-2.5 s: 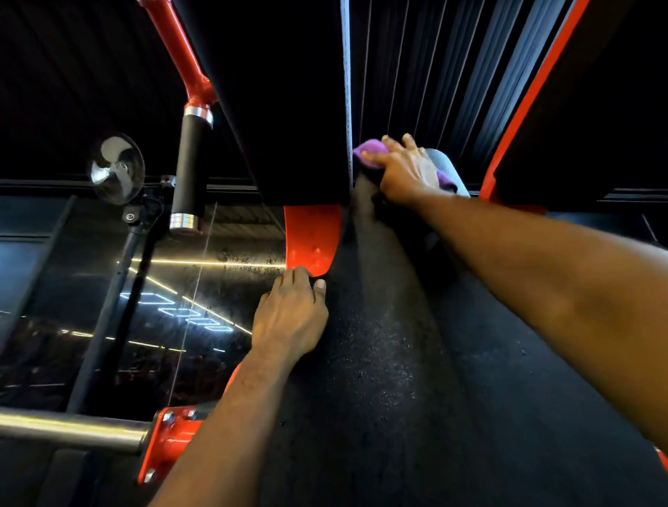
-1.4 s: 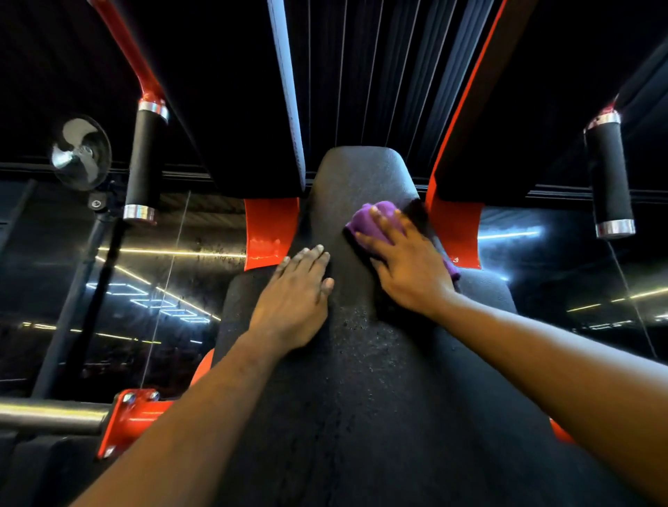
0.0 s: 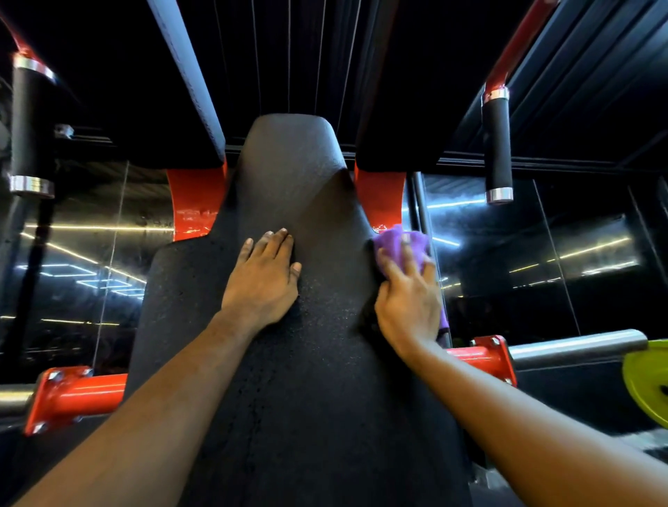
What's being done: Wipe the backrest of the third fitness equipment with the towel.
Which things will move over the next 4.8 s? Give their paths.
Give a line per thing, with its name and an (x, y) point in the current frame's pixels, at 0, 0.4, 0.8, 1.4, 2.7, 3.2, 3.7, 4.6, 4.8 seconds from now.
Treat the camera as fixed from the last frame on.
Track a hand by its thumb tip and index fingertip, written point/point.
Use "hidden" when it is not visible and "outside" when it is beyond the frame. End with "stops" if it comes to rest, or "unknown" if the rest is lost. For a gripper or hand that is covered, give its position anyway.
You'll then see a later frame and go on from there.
purple towel with black trim: (409, 270) (380, 255) (301, 258) (240, 238) (236, 293) (259, 346) (216, 426) outside outside
left hand: (294, 258)/(286, 229) (239, 267)/(230, 234) (182, 288)/(168, 259) (146, 330)/(142, 299) (133, 381)/(134, 345) (122, 354)/(142, 314) (180, 327)/(164, 324) (118, 412)/(56, 402) (98, 390)/(74, 379)
right hand: (388, 288)/(379, 257) (358, 269)/(347, 236) (290, 269)/(261, 241) (228, 252)/(197, 233) (236, 317)/(187, 312) (258, 325)/(229, 296) (247, 346)/(252, 314) (179, 413)/(172, 382) (143, 407)/(154, 387)

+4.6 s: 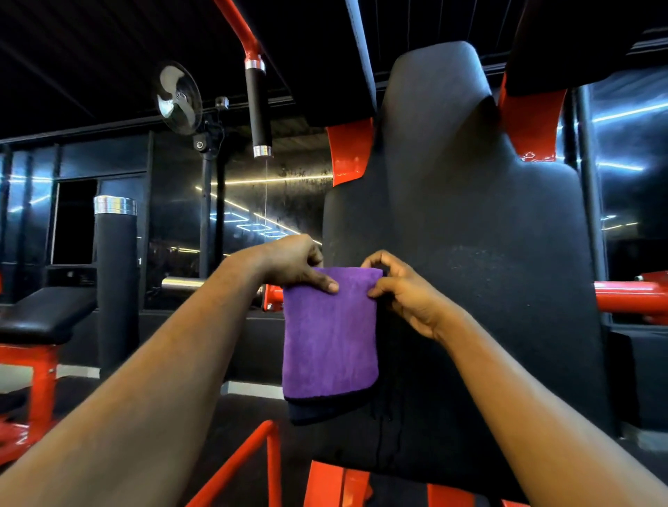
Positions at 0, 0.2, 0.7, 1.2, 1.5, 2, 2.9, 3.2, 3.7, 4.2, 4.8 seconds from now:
purple towel with black trim: (331, 340) (321, 341) (287, 382) (329, 346) (353, 339) (350, 349) (317, 382) (342, 370) (357, 308) (410, 212) (376, 201)
left hand: (337, 290)/(305, 281) (320, 279)/(307, 271) (301, 313)/(300, 303) (228, 277)/(233, 269) (226, 271)/(231, 264) (230, 270)/(235, 286) (326, 284)/(312, 318) (314, 304)/(319, 294) (344, 241)/(337, 256) (352, 187)/(347, 188) (320, 275)/(325, 258)
right hand: (369, 296)/(364, 276) (347, 290)/(353, 279) (315, 326)/(316, 314) (435, 285)/(433, 288) (483, 267)/(465, 294) (458, 276)/(471, 321) (329, 314)/(332, 323) (350, 310)/(348, 308) (401, 263)/(402, 264) (377, 227)/(384, 183) (344, 226)/(335, 204)

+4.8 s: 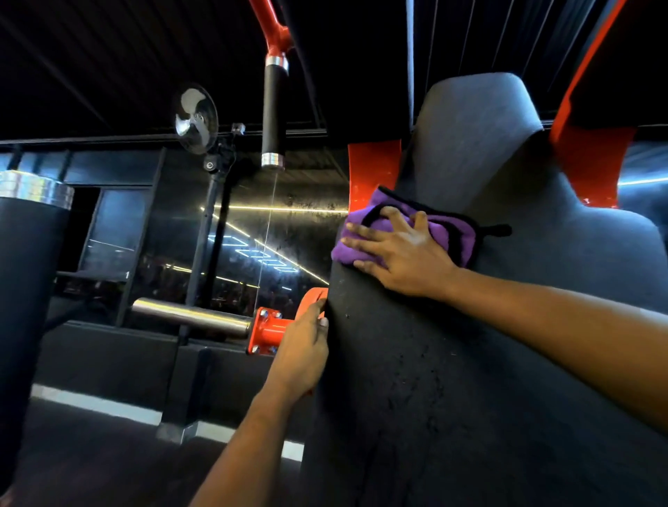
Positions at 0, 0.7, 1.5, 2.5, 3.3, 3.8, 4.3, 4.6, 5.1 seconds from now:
purple towel with black trim: (402, 235) (387, 276) (419, 258) (601, 308) (549, 254) (663, 354) (506, 348) (464, 361) (482, 369)
left hand: (324, 319)/(331, 298) (312, 381)/(320, 349) (318, 377)/(320, 342) (369, 321)/(371, 285) (407, 298)/(411, 266) (396, 321)/(400, 281) (349, 344)/(353, 305) (332, 370)/(335, 328) (322, 405)/(319, 362)
right hand: (361, 261)/(351, 234) (356, 294)/(336, 273) (396, 255)/(382, 232) (558, 294)/(551, 259) (517, 245)/(501, 211) (617, 332)/(631, 288) (450, 331)/(452, 296) (441, 364)/(424, 321) (433, 345)/(437, 311)

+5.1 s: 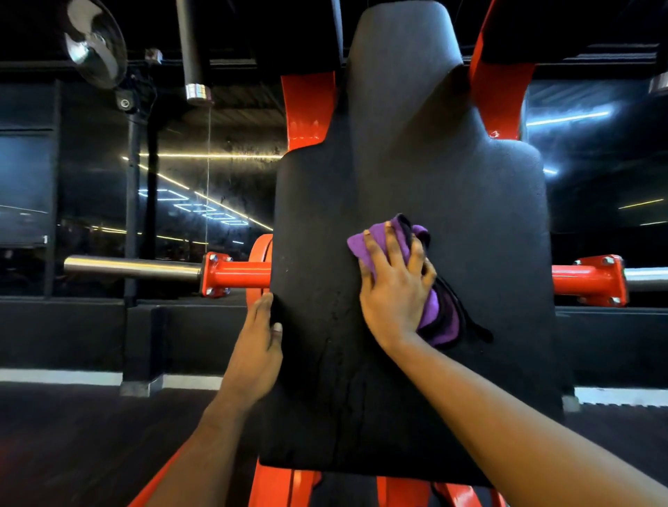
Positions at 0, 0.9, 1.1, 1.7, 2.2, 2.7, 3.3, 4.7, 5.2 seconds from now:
purple towel with black trim: (405, 280) (329, 337) (359, 316) (397, 339) (534, 294) (537, 366) (528, 316) (536, 447) (426, 356)
left hand: (275, 326)/(269, 292) (254, 402)/(261, 367) (262, 382)/(260, 343) (299, 348)/(305, 307) (373, 332)/(380, 290) (399, 346)/(401, 300) (397, 360)/(401, 315) (344, 367)/(353, 323) (297, 361)/(302, 320)
right hand: (367, 266)/(370, 237) (306, 356)/(278, 331) (347, 319)/(319, 292) (383, 339)/(363, 304) (515, 276)/(518, 246) (513, 359)/(518, 319) (505, 297)/(514, 267) (519, 408)/(532, 380) (395, 338)/(400, 307)

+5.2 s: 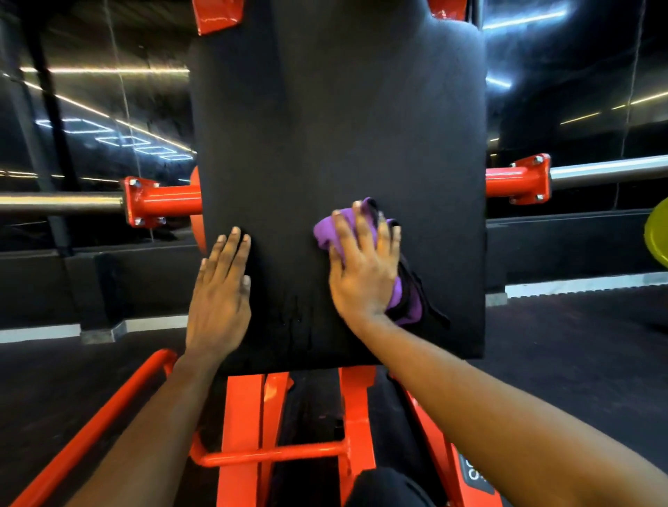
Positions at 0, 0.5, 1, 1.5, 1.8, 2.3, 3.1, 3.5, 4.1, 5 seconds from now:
purple towel with black trim: (368, 259) (292, 360) (244, 289) (314, 351) (317, 344) (346, 339) (390, 372) (338, 413) (247, 442) (274, 422)
left hand: (242, 277)/(242, 237) (206, 353)/(209, 316) (144, 351)/(148, 318) (205, 360)/(207, 331) (205, 359)/(209, 331) (273, 343)/(276, 300) (293, 340)/(306, 302) (299, 376)/(297, 361) (265, 362)/(236, 383) (242, 403)/(228, 386)
right hand: (338, 245)/(342, 215) (265, 368)/(250, 330) (205, 298)/(196, 267) (312, 361)/(294, 330) (287, 346)/(290, 306) (345, 339)/(335, 304) (376, 362)/(373, 332) (338, 343)/(327, 340) (288, 403)/(294, 384) (294, 357)/(301, 354)

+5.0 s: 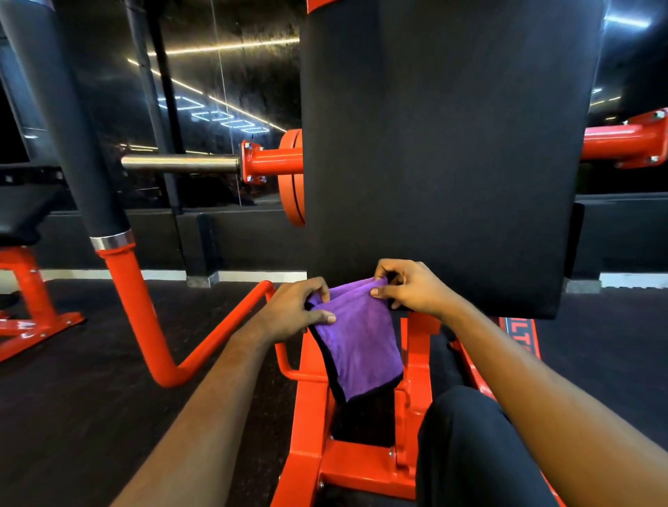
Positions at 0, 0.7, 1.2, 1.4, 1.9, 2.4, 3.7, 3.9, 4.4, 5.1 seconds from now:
purple towel with black trim: (357, 337) (349, 331) (337, 241) (333, 226) (334, 294) (335, 306) (422, 280) (424, 259) (487, 301) (519, 312)
left hand: (333, 319)/(323, 305) (325, 288)/(312, 277) (388, 249)/(349, 215) (363, 214)/(332, 182) (344, 282)/(321, 249) (332, 290)/(312, 268) (442, 274)/(426, 252) (443, 236)/(429, 211) (508, 315)/(513, 272) (543, 321)/(557, 284)
right hand: (375, 292)/(381, 289) (384, 284)/(384, 268) (384, 196)/(383, 183) (417, 207)/(415, 175) (417, 212)/(418, 178) (417, 212)/(420, 177) (552, 241)/(551, 206) (568, 242)/(566, 206) (570, 246)/(563, 209) (600, 287)/(578, 278)

